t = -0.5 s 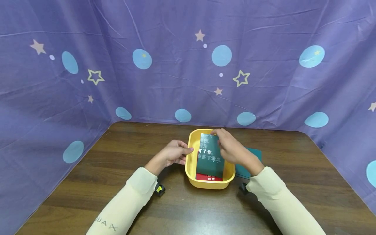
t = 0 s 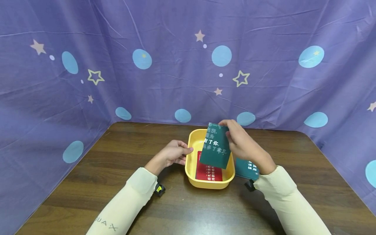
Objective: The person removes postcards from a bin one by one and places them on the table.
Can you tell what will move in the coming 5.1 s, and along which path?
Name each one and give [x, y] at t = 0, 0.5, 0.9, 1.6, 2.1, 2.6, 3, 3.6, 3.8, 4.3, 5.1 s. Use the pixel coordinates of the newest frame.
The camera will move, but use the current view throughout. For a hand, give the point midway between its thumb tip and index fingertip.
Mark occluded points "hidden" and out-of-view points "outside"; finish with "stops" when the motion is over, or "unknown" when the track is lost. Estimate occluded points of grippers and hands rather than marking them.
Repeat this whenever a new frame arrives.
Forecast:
teal postcard with large grey and white characters: [216, 146] [230, 136] [242, 132] [253, 139] [254, 150] [251, 156] [250, 159] [249, 163] stops
right hand: [219, 128] [238, 119] [250, 115] [260, 123] [256, 133] [245, 142] [243, 146] [240, 151] [240, 152] [240, 151] [237, 145]

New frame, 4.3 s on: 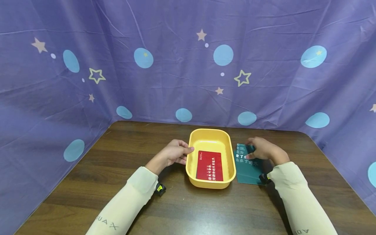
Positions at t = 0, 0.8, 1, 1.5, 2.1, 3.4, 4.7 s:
right hand: [241, 151] [238, 145] [234, 138] [220, 137] [207, 148] [206, 164] [205, 153]

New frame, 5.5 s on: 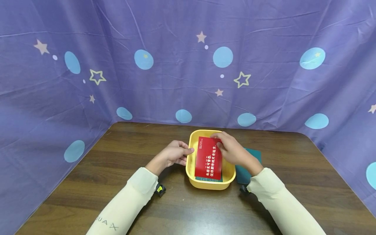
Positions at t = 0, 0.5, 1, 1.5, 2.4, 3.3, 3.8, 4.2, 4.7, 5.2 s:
red postcard: [209, 158] [211, 153] [221, 140] [235, 129] [254, 133] [250, 154] [249, 160] [249, 163] stops
right hand: [210, 142] [215, 136] [227, 126] [246, 116] [265, 119] [248, 138] [245, 150] stops

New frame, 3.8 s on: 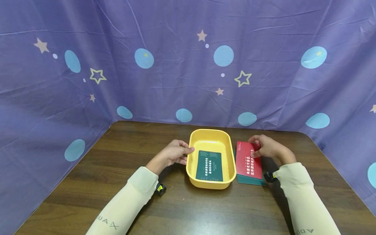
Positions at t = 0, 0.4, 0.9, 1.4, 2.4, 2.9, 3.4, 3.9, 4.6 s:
right hand: [245, 150] [244, 153] [245, 154] [244, 152] [217, 140] [207, 148] [204, 158] [205, 162] [207, 163]

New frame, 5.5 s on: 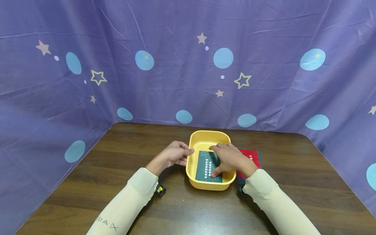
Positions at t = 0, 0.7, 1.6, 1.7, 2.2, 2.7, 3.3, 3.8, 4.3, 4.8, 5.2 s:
teal postcard with two white text lines and patterned corners: [209, 166] [209, 167] [209, 165] [209, 164] [211, 162] [214, 160] [222, 147] [237, 136] [253, 136] [253, 148] [251, 157]
right hand: [206, 162] [205, 162] [207, 156] [207, 155] [211, 148] [216, 142] [226, 129] [246, 119] [261, 118] [259, 132] [252, 141]

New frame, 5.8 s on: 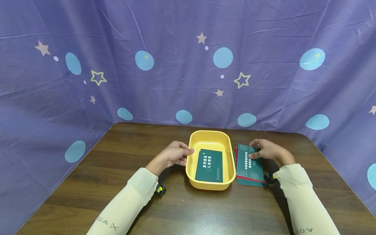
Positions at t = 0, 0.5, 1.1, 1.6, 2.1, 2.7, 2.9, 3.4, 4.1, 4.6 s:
right hand: [244, 152] [244, 155] [243, 155] [235, 140] [221, 138] [210, 147] [207, 150] [204, 159] stops

